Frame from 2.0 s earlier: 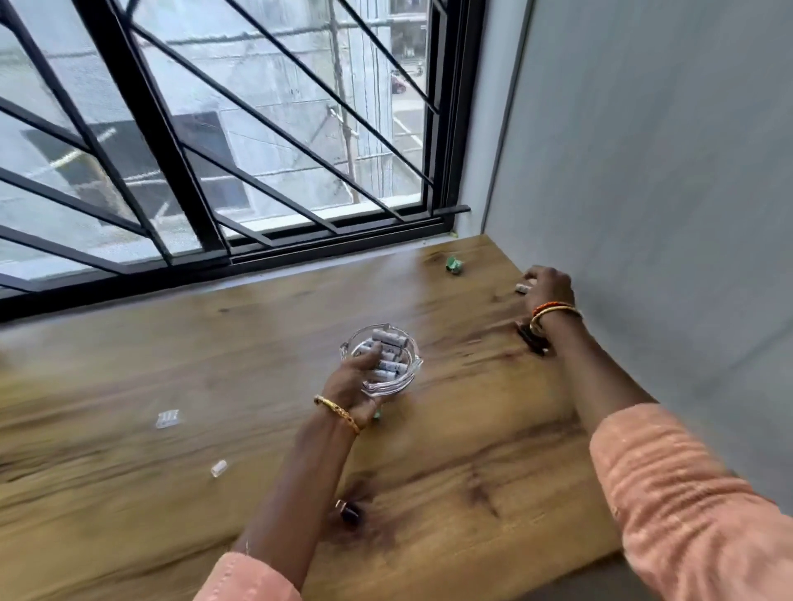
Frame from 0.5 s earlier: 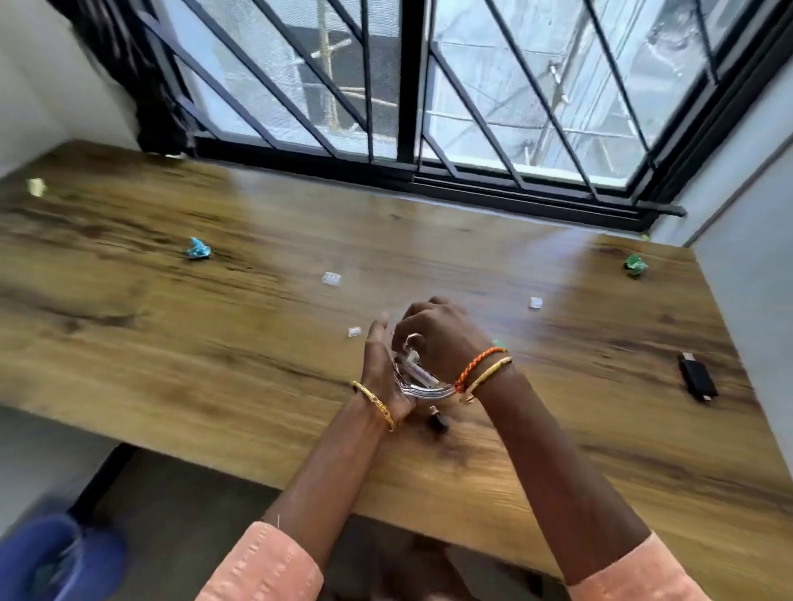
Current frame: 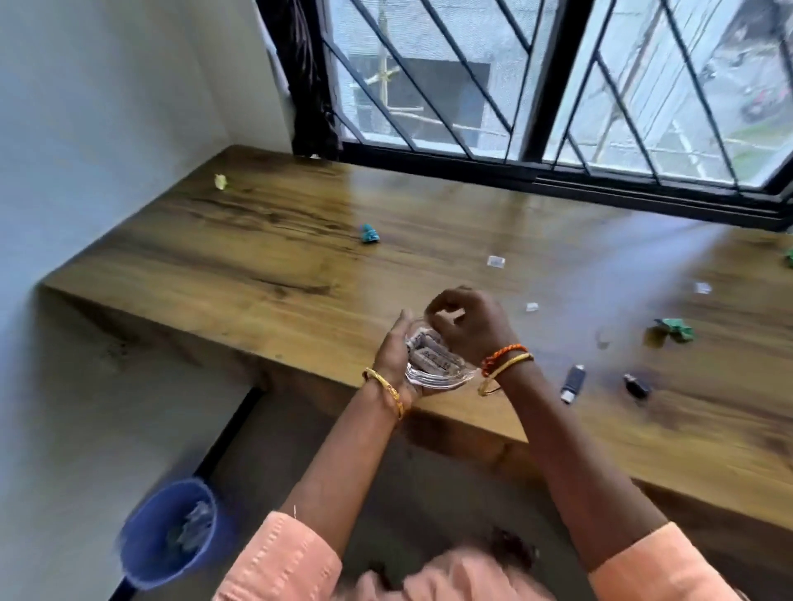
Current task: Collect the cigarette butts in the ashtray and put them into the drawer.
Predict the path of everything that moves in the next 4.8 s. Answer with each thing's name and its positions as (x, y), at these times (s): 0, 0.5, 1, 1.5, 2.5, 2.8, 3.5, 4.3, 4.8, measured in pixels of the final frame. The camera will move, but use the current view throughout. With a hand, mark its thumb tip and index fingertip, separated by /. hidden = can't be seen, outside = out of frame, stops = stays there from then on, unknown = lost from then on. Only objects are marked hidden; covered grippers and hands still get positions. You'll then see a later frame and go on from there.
glass ashtray with cigarette butts: (436, 357) (280, 323) (268, 263) stops
wooden desk drawer: (235, 366) (235, 366) (235, 366) (235, 366) (235, 366) (230, 368) (163, 405) (64, 461) (37, 484)
left hand: (411, 311)/(451, 336) (250, 289)/(287, 318) (244, 235)/(250, 260) (256, 238)/(265, 250) unknown
right hand: (434, 319)/(428, 314) (300, 299)/(302, 313) (291, 251)/(292, 264) (297, 248)/(300, 254) unknown

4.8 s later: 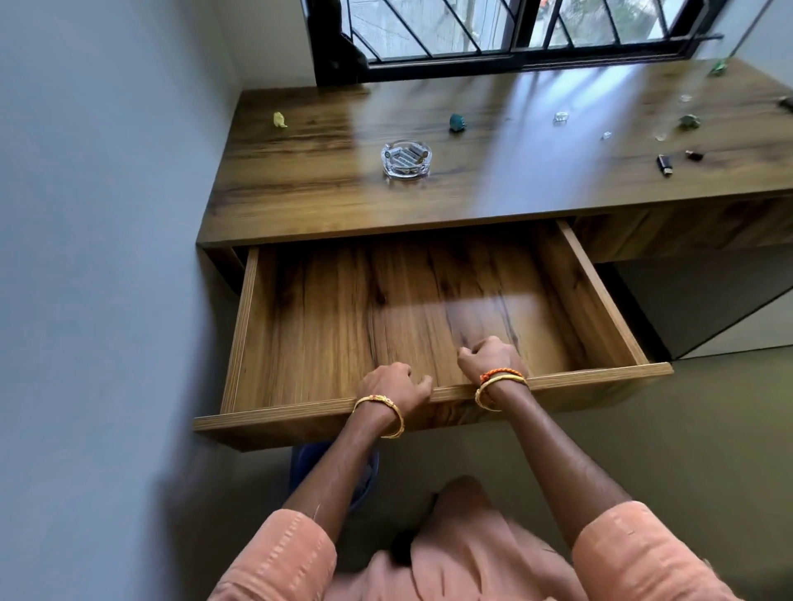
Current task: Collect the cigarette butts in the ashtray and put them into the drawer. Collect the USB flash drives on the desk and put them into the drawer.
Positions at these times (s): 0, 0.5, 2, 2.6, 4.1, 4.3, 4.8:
glass ashtray with cigarette butts: (405, 159) (405, 159) (522, 324) (551, 352) (556, 356) (556, 356) hidden
left hand: (427, 375)/(410, 393) (402, 197)/(403, 207) (514, 345)/(509, 339) (545, 359)/(531, 369) (550, 304)/(551, 315) (601, 236)/(612, 240) (667, 168)/(658, 169)
right hand: (464, 349)/(470, 361) (442, 176)/(439, 186) (527, 303)/(517, 297) (547, 327)/(531, 322) (554, 307)/(554, 301) (628, 230)/(614, 235) (712, 164)/(702, 167)

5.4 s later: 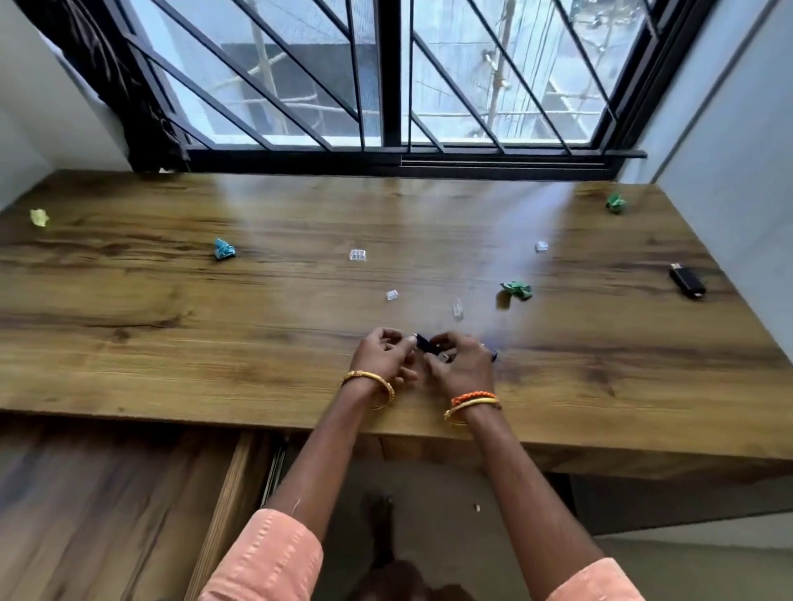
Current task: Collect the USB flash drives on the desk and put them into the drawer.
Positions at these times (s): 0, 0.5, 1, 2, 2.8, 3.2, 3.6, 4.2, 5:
slim black USB flash drive: (425, 344) (374, 310) (353, 283) (401, 267) (404, 273) (399, 259) (392, 274) (357, 295) (359, 280)
clear square USB cap: (541, 247) (541, 247) (541, 247) hidden (419, 269) (412, 255) (392, 255) (342, 283) (340, 281)
small clear USB cap: (392, 295) (392, 295) (392, 295) (392, 295) (392, 295) (392, 295) (392, 295) (385, 287) (375, 276)
narrow clear USB cap: (458, 309) (391, 308) (453, 311) (434, 285) (434, 285) (434, 285) (434, 285) hidden hidden
left hand: (413, 338)/(404, 338) (372, 314)/(372, 305) (345, 283)/(349, 277) (396, 267)/(397, 262) (401, 275)/(403, 267) (396, 262)/(397, 254) (400, 271)/(393, 245) (356, 281)/(346, 276) (355, 272)/(341, 274)
right hand: (427, 351)/(433, 342) (389, 308)/(391, 302) (450, 312)/(459, 304) (493, 229)/(489, 223) (418, 276)/(417, 265) (410, 262)/(409, 251) (391, 257)/(391, 251) (401, 290)/(391, 291) (378, 281)/(381, 274)

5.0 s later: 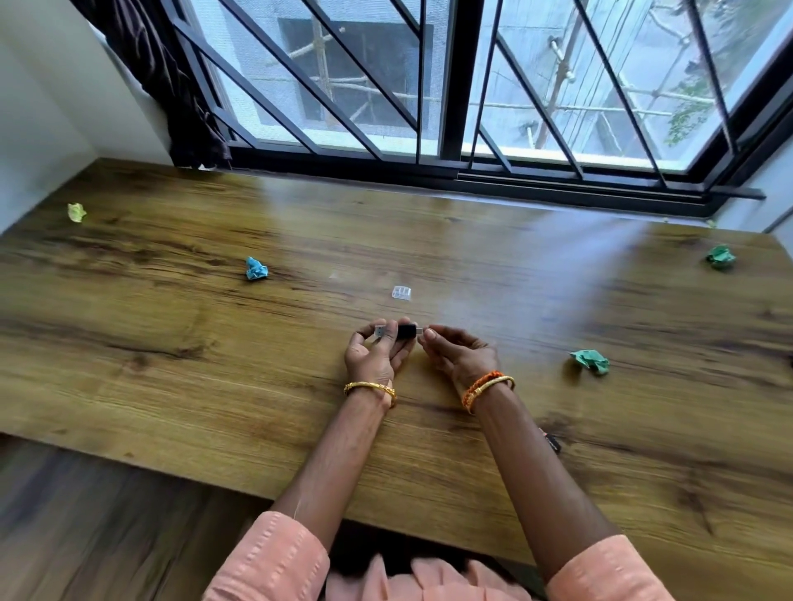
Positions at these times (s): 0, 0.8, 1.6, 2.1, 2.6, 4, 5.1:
slim black USB flash drive: (401, 331) (407, 334) (411, 332) (413, 333) (413, 342) outside hidden
clear square USB cap: (380, 331) (385, 330) (390, 325) (390, 327) (390, 338) outside hidden
left hand: (398, 322)/(382, 323) (401, 325)/(386, 321) (409, 325)/(395, 322) (411, 329)/(398, 323) (409, 335)/(397, 334) outside outside
right hand: (424, 338)/(429, 329) (423, 341)/(426, 329) (425, 343)/(428, 334) (423, 340)/(426, 330) (419, 351)/(427, 340) outside outside

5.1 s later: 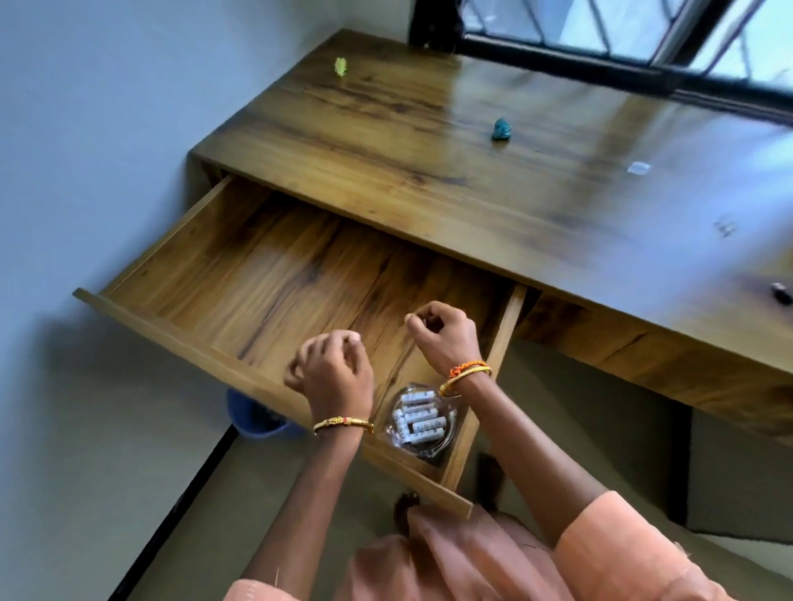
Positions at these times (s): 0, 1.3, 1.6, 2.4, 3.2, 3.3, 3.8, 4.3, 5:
wide black USB flash drive: hidden outside outside (626, 193) (617, 187) (621, 190) (626, 199) (622, 200) (613, 199)
small black USB adapter: (782, 294) outside outside stops
wide clear ribbed USB cap: (638, 167) (638, 167) (638, 167) (638, 167) (653, 186) (651, 194) (654, 193) (647, 197) (634, 196)
left hand: (355, 335)/(356, 341) outside outside (626, 190)/(625, 185) (609, 185)/(623, 178) (612, 187)/(631, 178) (626, 195)/(633, 188) (616, 200)/(623, 192) (611, 198)/(618, 190)
right hand: (409, 315)/(411, 328) outside outside (681, 177)/(673, 174) (651, 187)/(655, 178) (651, 195)/(663, 178) (652, 198)/(655, 187) (645, 203)/(646, 191) (635, 201)/(630, 192)

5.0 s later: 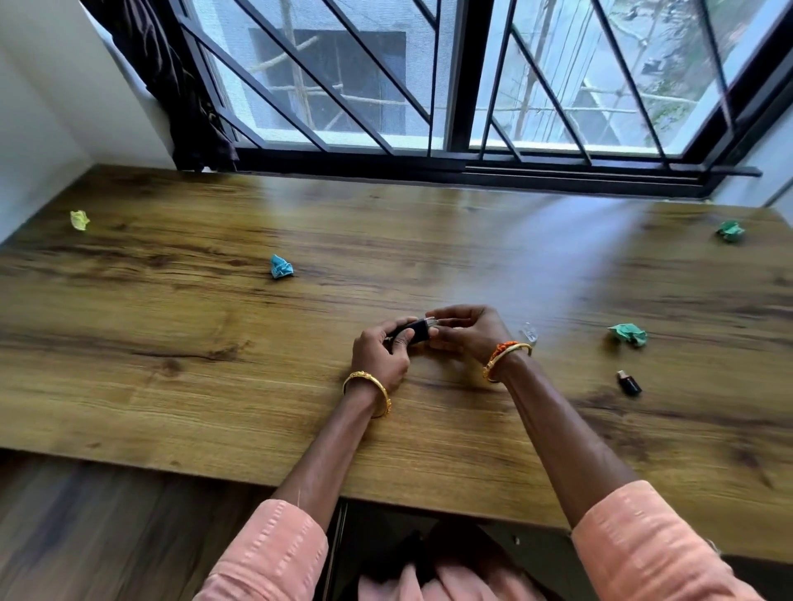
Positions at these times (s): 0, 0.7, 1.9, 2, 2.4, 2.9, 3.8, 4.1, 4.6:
wide black USB flash drive: (411, 332) (462, 337) (458, 332) (458, 333) (461, 332) (460, 332) (455, 331) (458, 331) (446, 390)
narrow clear USB cap: (529, 333) (529, 333) (484, 330) (484, 331) (485, 333) (485, 331) (478, 330) (480, 327) (468, 377)
left hand: (408, 332)/(414, 319) (449, 336)/(444, 322) (447, 336)/(444, 327) (447, 337)/(444, 328) (449, 338)/(443, 326) (447, 338)/(445, 327) (444, 339)/(440, 330) (449, 339)/(448, 333) (437, 403)/(439, 397)
right hand: (432, 334)/(427, 319) (525, 308)/(526, 302) (478, 337)/(486, 327) (478, 338)/(486, 329) (482, 345)/(484, 336) (483, 336)/(486, 326) (473, 337)/(478, 327) (475, 332)/(478, 325) (475, 398)/(465, 373)

